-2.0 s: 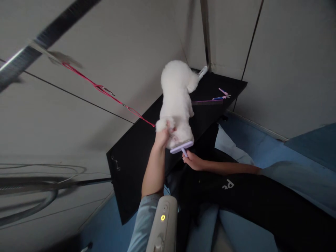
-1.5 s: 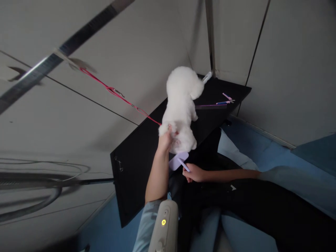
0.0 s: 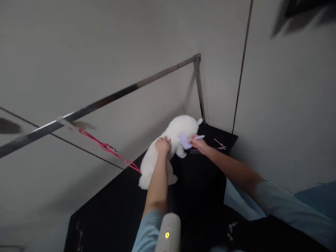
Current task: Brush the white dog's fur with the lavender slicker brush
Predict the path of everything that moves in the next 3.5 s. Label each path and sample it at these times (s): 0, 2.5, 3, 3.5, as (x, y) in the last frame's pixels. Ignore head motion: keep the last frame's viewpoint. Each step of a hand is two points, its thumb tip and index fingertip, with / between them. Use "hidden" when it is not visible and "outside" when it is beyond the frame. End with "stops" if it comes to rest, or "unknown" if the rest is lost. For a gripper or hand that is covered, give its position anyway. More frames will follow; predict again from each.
lavender slicker brush: (188, 140) (198, 166) (201, 151) (194, 147)
white fluffy dog: (167, 146) hidden (192, 147) hidden
right hand: (188, 138)/(192, 139) (199, 159)/(201, 159) (199, 154)/(202, 154) (190, 150)/(193, 150)

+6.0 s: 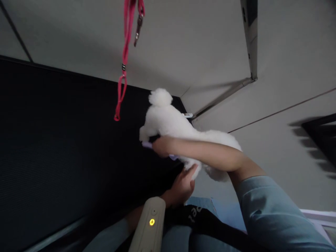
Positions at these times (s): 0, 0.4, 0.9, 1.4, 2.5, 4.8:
lavender slicker brush: (150, 146) (163, 128) (150, 107) (181, 141) (199, 175) (211, 165)
white fluffy dog: (178, 130) (184, 146) (183, 150) (188, 154) (187, 144) (179, 143)
left hand: (190, 181)/(195, 164) (188, 185)/(196, 169) (187, 193)/(195, 179) (186, 190)/(195, 180) (180, 184)/(184, 183) (159, 178)/(149, 168)
right hand: (160, 149)/(157, 148) (157, 129)/(160, 128) (155, 121)/(158, 117) (177, 139)/(179, 138) (210, 160)/(210, 159) (215, 162)/(213, 162)

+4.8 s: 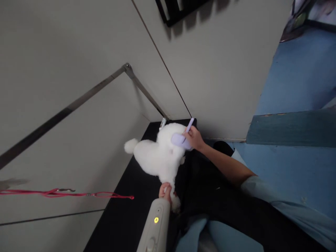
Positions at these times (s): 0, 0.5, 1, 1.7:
lavender slicker brush: (183, 139) (186, 136) (184, 142) (198, 132)
white fluffy dog: (162, 155) (162, 155) (161, 156) (164, 148)
left hand: (173, 183)/(167, 184) (172, 183)/(167, 186) (171, 184)/(165, 187) (163, 174)/(161, 177)
right hand: (181, 136)/(183, 136) (186, 135)/(188, 135) (186, 138)/(188, 138) (196, 135)/(196, 136)

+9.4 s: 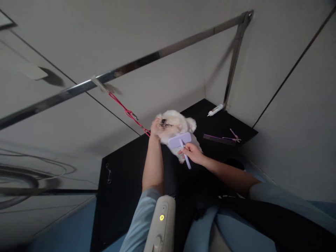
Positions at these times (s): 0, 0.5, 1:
lavender slicker brush: (181, 143) (181, 151) (184, 164)
white fluffy dog: (177, 131) (176, 134) (174, 138)
right hand: (180, 157)/(188, 158) (178, 156)/(186, 158) (180, 165)/(187, 166)

